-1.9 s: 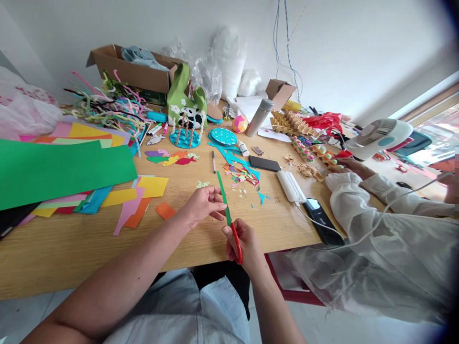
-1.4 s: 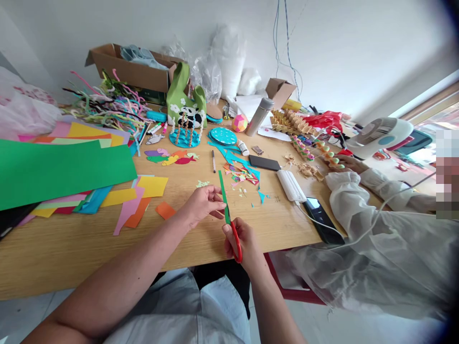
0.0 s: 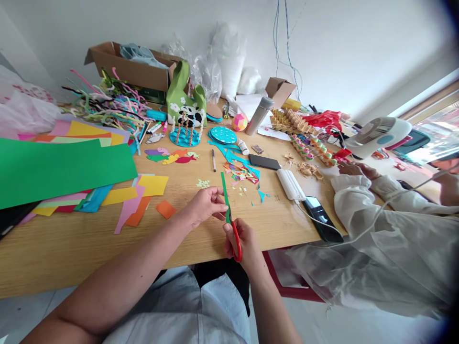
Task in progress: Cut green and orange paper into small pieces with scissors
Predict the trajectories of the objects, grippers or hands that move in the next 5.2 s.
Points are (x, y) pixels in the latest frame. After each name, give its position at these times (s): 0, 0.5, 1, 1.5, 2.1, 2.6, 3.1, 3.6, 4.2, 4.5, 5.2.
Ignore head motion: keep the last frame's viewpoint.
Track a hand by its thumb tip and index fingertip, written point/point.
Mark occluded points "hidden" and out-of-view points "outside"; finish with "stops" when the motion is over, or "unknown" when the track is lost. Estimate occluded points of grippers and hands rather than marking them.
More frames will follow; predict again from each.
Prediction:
red-handled scissors: (234, 230) (240, 231) (246, 230) (246, 235) (249, 234) (246, 233) (242, 230) (241, 229) (244, 228) (253, 224) (257, 195)
narrow green paper strip: (226, 197) (227, 198) (227, 199) (218, 207) (216, 220) (214, 221) (215, 221) (212, 224) (215, 223) (214, 217) (186, 189)
left hand: (232, 209)/(230, 198) (231, 206)/(228, 194) (232, 207)/(229, 195) (225, 187)/(228, 189) (239, 209)/(238, 215) (239, 210)/(234, 214) (238, 210)/(234, 213) (238, 210)/(234, 214) (240, 212)/(234, 214) (235, 206)/(229, 207) (201, 187)/(196, 189)
right hand: (222, 225)/(230, 234) (230, 222)/(235, 235) (228, 226)/(240, 225) (230, 233)/(239, 233) (234, 230)/(241, 236) (234, 225)/(238, 235) (232, 221)/(234, 232) (229, 221)/(234, 231) (234, 219)/(237, 232) (241, 214)/(247, 226) (254, 192)/(261, 193)

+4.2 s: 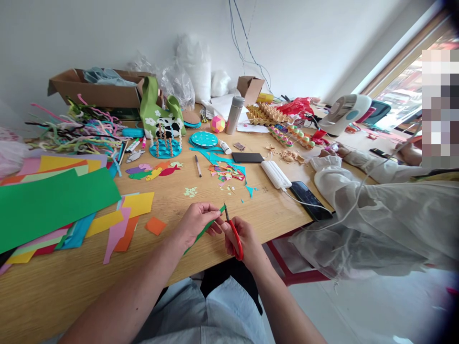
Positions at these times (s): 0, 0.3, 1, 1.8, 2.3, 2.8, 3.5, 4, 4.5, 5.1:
red-handled scissors: (232, 228) (242, 222) (243, 192) (206, 172) (200, 177) (190, 196) stops
narrow green paper strip: (204, 229) (201, 224) (168, 202) (174, 180) (163, 184) (149, 191) (150, 191) (150, 192) stops
left hand: (225, 213)/(221, 216) (219, 208)/(215, 211) (182, 197)/(179, 200) (170, 184)/(166, 179) (183, 185)/(184, 183) (170, 183)/(172, 184) (175, 185)/(176, 186) stops
right hand: (220, 222)/(228, 233) (228, 215)/(238, 225) (241, 190)/(247, 189) (194, 179)/(199, 178) (184, 184)/(195, 178) (178, 194)/(188, 202) (176, 199)/(186, 206) (176, 198)/(187, 205) stops

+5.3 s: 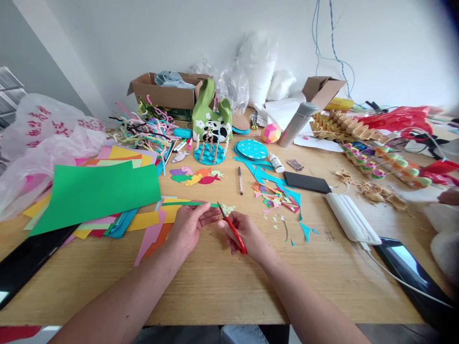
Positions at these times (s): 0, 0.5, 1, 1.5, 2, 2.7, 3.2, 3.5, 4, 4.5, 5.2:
red-handled scissors: (231, 226) (236, 230) (235, 235) (236, 231) (226, 231) (227, 230) stops
narrow green paper strip: (191, 204) (196, 206) (195, 208) (193, 214) (190, 220) (192, 223) (192, 224) (192, 224) (193, 224) (193, 224) (196, 222)
left hand: (213, 203)/(211, 204) (218, 210)/(220, 211) (220, 212)/(216, 213) (220, 210)/(216, 210) (218, 211)/(217, 210) (220, 212)/(221, 213) (219, 212)/(222, 213) (220, 213)/(222, 213) (221, 214)/(222, 214) (220, 213)/(222, 214) (220, 215)/(216, 215)
right hand: (214, 222)/(228, 229) (218, 227)/(233, 234) (221, 230)/(234, 238) (223, 224)/(230, 235) (213, 224)/(220, 232) (213, 223)/(221, 231) (213, 222)/(220, 232) (213, 223)/(220, 232) (214, 221)/(220, 232) (214, 222)/(221, 232) (218, 220)/(224, 231)

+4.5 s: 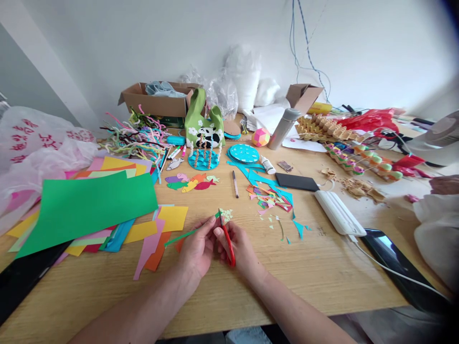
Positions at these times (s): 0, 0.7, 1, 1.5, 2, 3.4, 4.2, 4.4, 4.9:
narrow green paper strip: (192, 231) (195, 229) (189, 222) (190, 217) (190, 216) (192, 215) (195, 227) (198, 229) (197, 230)
left hand: (218, 218)/(220, 219) (218, 219)/(215, 221) (213, 216)/(207, 217) (215, 218)/(208, 216) (215, 218)/(208, 216) (214, 217)/(208, 215) (217, 217)/(217, 216) (219, 218)/(221, 219) (220, 219)/(220, 219)
right hand: (213, 227)/(220, 237) (217, 225)/(223, 235) (218, 228)/(223, 238) (218, 231)/(226, 241) (217, 234)/(227, 242) (219, 233)/(229, 241) (220, 226)/(221, 237) stops

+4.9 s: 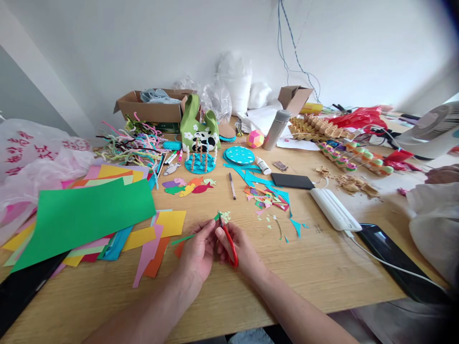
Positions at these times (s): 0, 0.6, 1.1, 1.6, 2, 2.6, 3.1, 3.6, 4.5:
narrow green paper strip: (196, 233) (196, 234) (197, 233) (189, 220) (191, 219) stops
left hand: (217, 221)/(218, 221) (217, 221)/(217, 222) (219, 223)/(219, 223) (211, 219)/(206, 218) stops

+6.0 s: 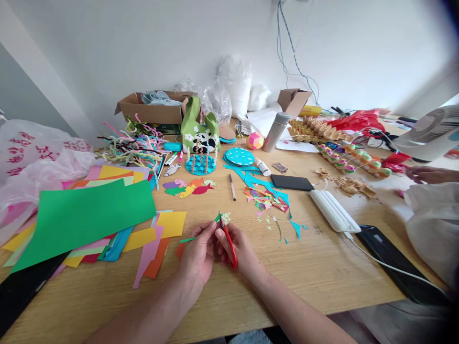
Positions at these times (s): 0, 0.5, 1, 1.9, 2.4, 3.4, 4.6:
narrow green paper strip: (200, 234) (200, 234) (200, 234) (200, 233) (200, 233) (192, 220) (194, 220)
left hand: (218, 223)/(217, 224) (218, 223)/(217, 225) (218, 223)/(216, 224) (217, 223)/(215, 224) (217, 224)/(214, 225) (211, 217)/(207, 218) (213, 220)/(208, 220)
right hand: (213, 228)/(220, 237) (216, 228)/(220, 238) (216, 228)/(220, 239) (216, 229)/(221, 239) (216, 228)/(222, 240) (215, 232)/(224, 244) (214, 238)/(225, 245)

